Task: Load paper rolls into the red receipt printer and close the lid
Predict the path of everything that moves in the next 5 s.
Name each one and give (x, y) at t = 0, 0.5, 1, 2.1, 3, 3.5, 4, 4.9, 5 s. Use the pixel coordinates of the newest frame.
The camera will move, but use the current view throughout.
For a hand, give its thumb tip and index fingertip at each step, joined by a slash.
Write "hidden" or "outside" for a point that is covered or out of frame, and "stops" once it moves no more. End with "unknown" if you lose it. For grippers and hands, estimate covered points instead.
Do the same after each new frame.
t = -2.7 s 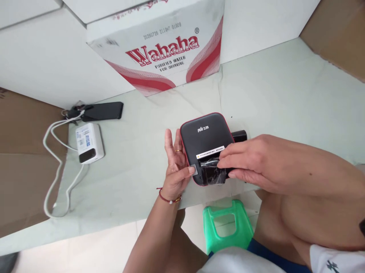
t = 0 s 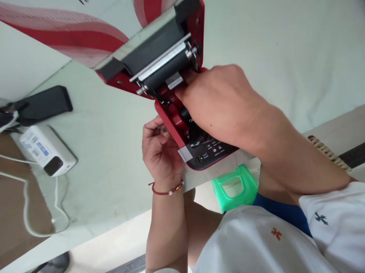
red and black receipt printer with hinged lid: (185, 114) (185, 114) (185, 114) (185, 114) (187, 113) (196, 116) (196, 118) (193, 110) (193, 112)
black paper roll with crinkled tail: hidden (193, 123) (265, 70) (257, 46) stops
black paper roll with glossy tail: (238, 96) (238, 96) (238, 96) (187, 116) (202, 135) (211, 145) stops
left hand: (171, 132)/(162, 122) (160, 124)/(155, 117) (164, 124)/(156, 119) (167, 124)/(159, 121) (119, 121)/(107, 93) (135, 143)/(172, 129) (162, 142)/(181, 138) (191, 155)/(142, 103) (191, 155)/(145, 104)

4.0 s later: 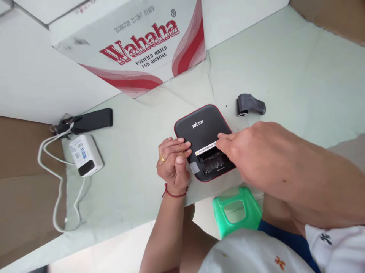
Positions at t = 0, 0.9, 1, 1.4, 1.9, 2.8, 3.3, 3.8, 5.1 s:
red and black receipt printer with hinged lid: (205, 142) (204, 136) (203, 137) (199, 135) (199, 134) (205, 137) (206, 138) (206, 138) (203, 136)
black paper roll with crinkled tail: (247, 105) (247, 105) (247, 105) (247, 105) (247, 105) (247, 105) (255, 98) (260, 88) (196, 133)
black paper roll with glossy tail: (213, 162) (213, 162) (213, 162) (199, 139) (206, 142) (241, 129) (237, 127) stops
left hand: (180, 157)/(193, 155) (199, 169)/(168, 128) (198, 169)/(170, 128) (199, 166)/(181, 127) (188, 163)/(169, 128) (181, 134)/(172, 125) (184, 135)/(172, 124) (184, 135)/(173, 124) (180, 136)/(174, 122)
right hand: (243, 154)/(233, 162) (232, 175)/(230, 182) (220, 160)/(219, 168) (208, 128)/(202, 132) (216, 141)/(209, 135) (234, 117)/(229, 119) (248, 110)/(252, 96) (249, 97)/(257, 83) (206, 130)/(199, 132)

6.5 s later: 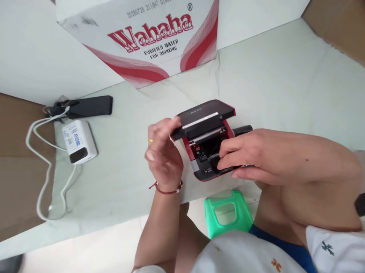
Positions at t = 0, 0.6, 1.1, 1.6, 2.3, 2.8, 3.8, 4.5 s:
black paper roll with crinkled tail: (211, 148) (220, 158) (220, 158) (220, 158) (220, 158) (206, 135) (251, 121) (261, 117)
black paper roll with glossy tail: (243, 130) (243, 130) (243, 130) (243, 130) (243, 130) (243, 130) hidden (251, 143)
left hand: (139, 156)/(180, 123) (181, 153)/(205, 152) (201, 167)/(181, 129) (198, 165)/(165, 124) (197, 163)/(179, 126) (193, 162)/(179, 125) (181, 149)/(178, 130) (180, 140)/(178, 130)
right hand: (231, 170)/(222, 176) (233, 177)/(225, 182) (226, 134)/(219, 143) (218, 134)/(202, 131) (223, 119)/(218, 127) (215, 127)/(215, 133) (252, 126)/(247, 123) (257, 144)/(247, 147)

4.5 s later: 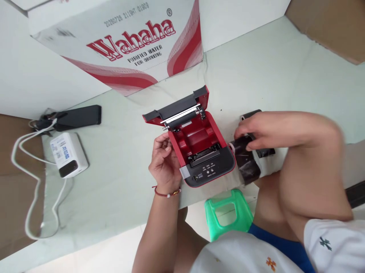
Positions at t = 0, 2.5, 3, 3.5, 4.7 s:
black paper roll with glossy tail: (242, 144) (204, 168) (204, 168) (204, 168) (243, 107)
left hand: (170, 147)/(168, 136) (188, 175)/(175, 143) (188, 173)/(156, 130) (192, 171)/(163, 130) (172, 145)/(167, 133)

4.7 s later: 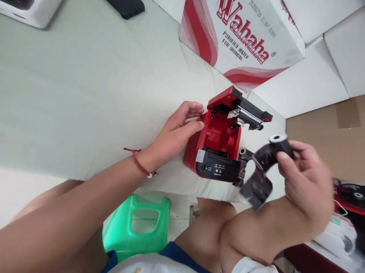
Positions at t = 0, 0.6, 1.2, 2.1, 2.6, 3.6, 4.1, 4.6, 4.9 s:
black paper roll with crinkled tail: (245, 155) (247, 154) (274, 208) (220, 133) (216, 134) (217, 162) (217, 162) (216, 135) (216, 135)
black paper roll with glossy tail: (281, 148) (224, 186) stops
left hand: (203, 126)/(204, 111) (200, 119)/(202, 118) (200, 120)/(201, 118) (200, 119)/(201, 118) (219, 116)/(225, 89) (208, 145)/(210, 152) (204, 164)/(214, 108) (203, 158)/(213, 116) (204, 157)/(216, 126)
right hand: (276, 150)/(278, 143) (247, 154)/(247, 147) (266, 221)/(254, 197) (221, 136)/(217, 122) (228, 190)/(211, 174) (227, 189)/(213, 184) (227, 190)/(211, 179) (226, 138)/(218, 132) (223, 140)/(217, 130)

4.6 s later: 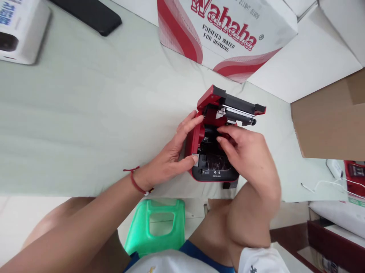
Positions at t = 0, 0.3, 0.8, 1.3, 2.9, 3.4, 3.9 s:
black paper roll with crinkled tail: (212, 135) (213, 135) (213, 135) (212, 144) hidden (248, 137) (256, 141)
left hand: (200, 161)/(203, 118) (201, 161)/(209, 127) (203, 161)/(210, 126) (202, 162)/(210, 126) (202, 155)/(209, 129) stops
right hand: (223, 137)/(214, 132) (221, 138)/(214, 129) (219, 139)/(213, 133) (236, 143)/(226, 136) unknown

